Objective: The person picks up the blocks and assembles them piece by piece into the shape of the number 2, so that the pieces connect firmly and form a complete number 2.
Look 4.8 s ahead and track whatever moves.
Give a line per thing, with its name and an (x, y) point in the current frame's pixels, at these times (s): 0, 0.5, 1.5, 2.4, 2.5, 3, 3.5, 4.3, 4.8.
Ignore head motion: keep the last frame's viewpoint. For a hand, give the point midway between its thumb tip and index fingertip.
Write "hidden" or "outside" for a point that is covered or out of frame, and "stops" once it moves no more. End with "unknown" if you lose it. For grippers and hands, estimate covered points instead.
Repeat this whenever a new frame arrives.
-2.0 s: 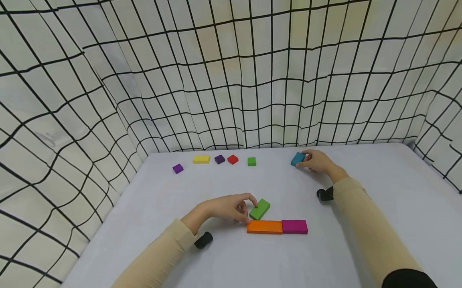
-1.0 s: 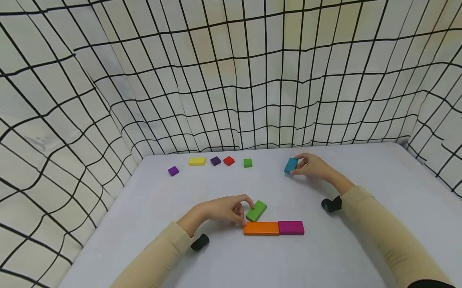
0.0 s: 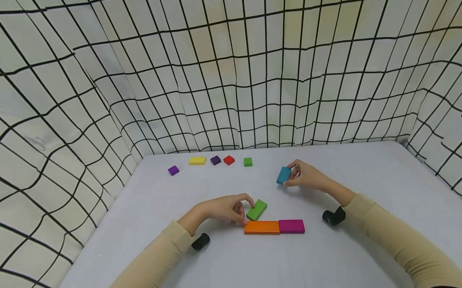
blue rectangular block: (284, 175) (279, 184) (272, 192) (271, 193) stops
right hand: (277, 176) (272, 184) (264, 192) (262, 194) stops

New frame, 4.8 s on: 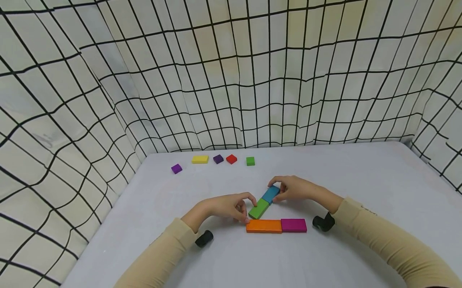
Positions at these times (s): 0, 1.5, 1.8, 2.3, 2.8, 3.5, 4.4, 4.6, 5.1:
small green square block: (250, 161) (250, 161) (250, 161) (250, 161) (250, 161) (249, 161) (254, 158) (255, 159) (260, 162)
right hand: (262, 193) (264, 173) (260, 167) (253, 161) (246, 158) (244, 161) (247, 159) (249, 160) (253, 163)

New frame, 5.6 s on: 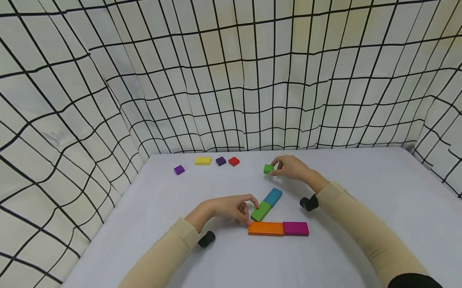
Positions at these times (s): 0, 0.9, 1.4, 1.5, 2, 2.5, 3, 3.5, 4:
small green square block: (269, 169) (279, 177) (281, 180) (281, 181) (280, 183) stops
right hand: (262, 170) (271, 178) (274, 182) (274, 182) (273, 184) stops

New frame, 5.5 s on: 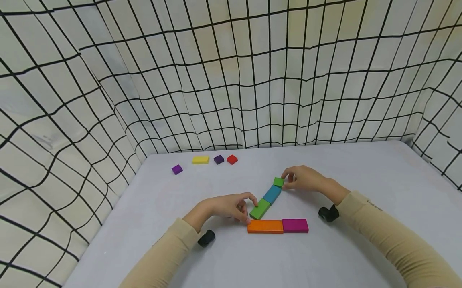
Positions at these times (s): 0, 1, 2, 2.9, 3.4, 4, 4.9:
small red block: (232, 159) (232, 159) (232, 159) (233, 159) (235, 161) (233, 162) (245, 161)
left hand: (245, 214) (235, 195) (222, 160) (225, 158) (226, 161) (224, 162) (236, 161)
right hand: (274, 184) (274, 195) (266, 212) stops

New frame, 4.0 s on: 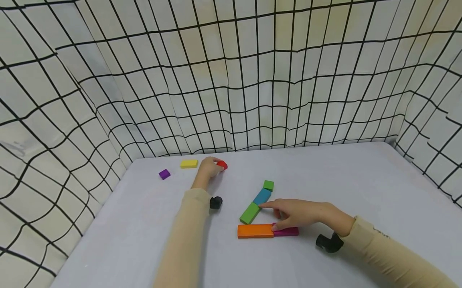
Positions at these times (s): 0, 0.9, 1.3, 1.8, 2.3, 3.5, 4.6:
small red block: (222, 165) (234, 164) (242, 164) (253, 165) (260, 165) (267, 173) (268, 175)
left hand: (213, 165) (226, 164) (233, 164) (244, 166) (251, 165) (258, 172) (258, 173)

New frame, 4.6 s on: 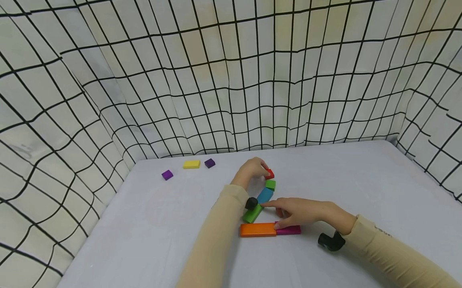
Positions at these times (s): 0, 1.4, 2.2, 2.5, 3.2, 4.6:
left hand: (259, 173) (259, 174) (260, 175) (260, 175) (260, 174) (233, 160)

